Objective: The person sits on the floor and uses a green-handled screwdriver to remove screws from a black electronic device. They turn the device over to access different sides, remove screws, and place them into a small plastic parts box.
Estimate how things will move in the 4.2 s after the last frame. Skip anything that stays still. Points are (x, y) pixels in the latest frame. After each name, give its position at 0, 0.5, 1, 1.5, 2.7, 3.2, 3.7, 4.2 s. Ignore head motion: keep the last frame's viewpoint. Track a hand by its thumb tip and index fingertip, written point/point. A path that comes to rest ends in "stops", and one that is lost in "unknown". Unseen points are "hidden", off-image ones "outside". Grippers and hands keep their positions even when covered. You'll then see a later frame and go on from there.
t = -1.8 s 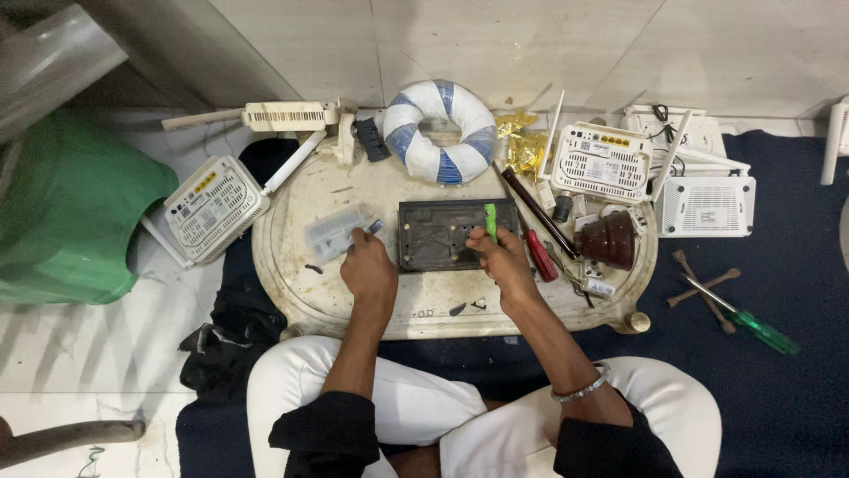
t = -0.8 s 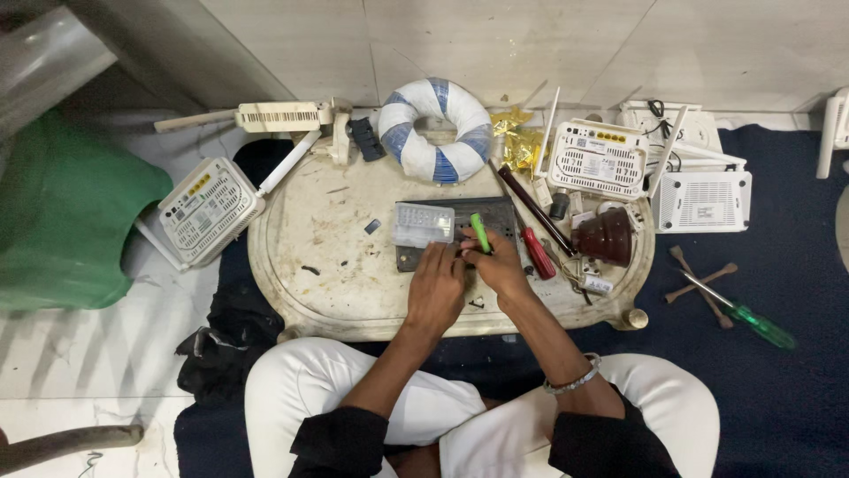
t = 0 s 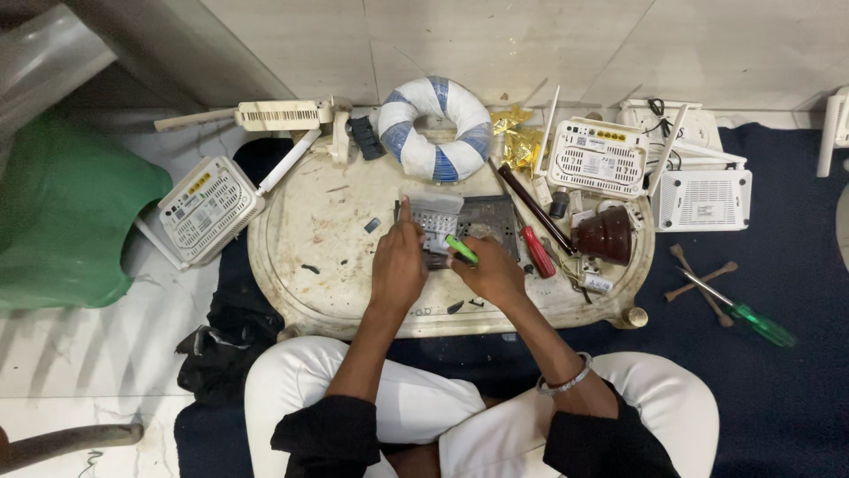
green-handled precision screwdriver: (462, 248) (465, 250) (471, 240) (472, 237) (461, 244) (460, 243) (487, 220) (420, 219)
left hand: (418, 246)/(404, 202) (427, 244)/(422, 226) (415, 228)/(414, 225) (428, 234)/(427, 226) (427, 248)/(438, 225) (409, 239)/(420, 220) (418, 231)/(418, 217) (414, 217)/(428, 213)
right hand: (448, 264)/(456, 253) (462, 266)/(463, 253) (452, 256)/(466, 229) (452, 258)/(461, 227) (439, 272)/(452, 239) (435, 271)/(452, 234) (471, 230)/(485, 214) (440, 248)/(424, 253)

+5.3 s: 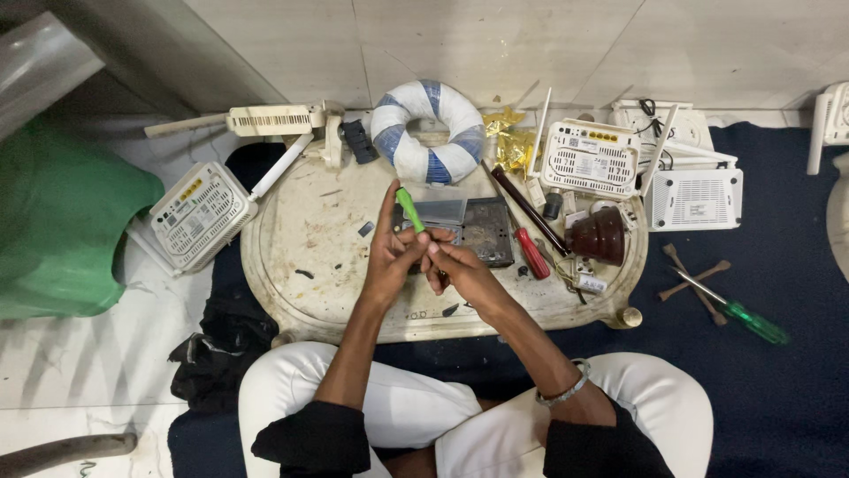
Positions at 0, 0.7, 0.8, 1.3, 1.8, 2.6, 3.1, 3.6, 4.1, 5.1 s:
green-handled precision screwdriver: (411, 212) (413, 212) (413, 213) (378, 207) (375, 221) (395, 242) (398, 246) (401, 251) (404, 250) hidden
thin metal screwdriver shaft: hidden hidden hidden hidden (458, 237) (463, 231) (441, 238) stops
left hand: (429, 235)/(395, 180) (430, 234)/(396, 187) (430, 233)/(400, 187) (397, 218)/(369, 188) (387, 227)/(373, 201) (415, 244)/(398, 235) (417, 236)/(412, 234) (422, 249)/(422, 241) (416, 246)/(417, 242) (418, 251)/(416, 244)
right hand: (432, 245)/(426, 272) (435, 244)/(422, 269) (434, 244)/(421, 269) (428, 264)/(418, 289) (460, 231)/(459, 220) (474, 226)/(473, 218) (459, 245)/(440, 228) (467, 252)/(441, 237) (471, 242)/(464, 229) (467, 245)/(463, 237)

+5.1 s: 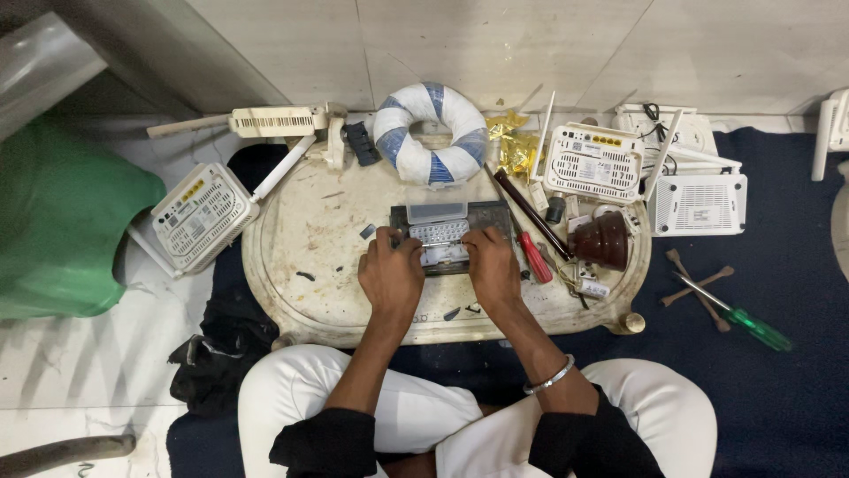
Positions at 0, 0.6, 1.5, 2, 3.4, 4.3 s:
green-handled precision screwdriver: hidden hidden (415, 232) (438, 234) (440, 250) (440, 248)
left hand: (420, 252)/(418, 245) (415, 260)/(416, 255) (418, 224)/(420, 206) (427, 233)/(418, 224) (418, 253)/(422, 252) (408, 237)/(392, 203)
right hand: (470, 246)/(465, 238) (475, 248)/(462, 240) (470, 229)/(471, 219) (455, 244)/(459, 228) (470, 248)/(461, 246) (465, 239)/(481, 200)

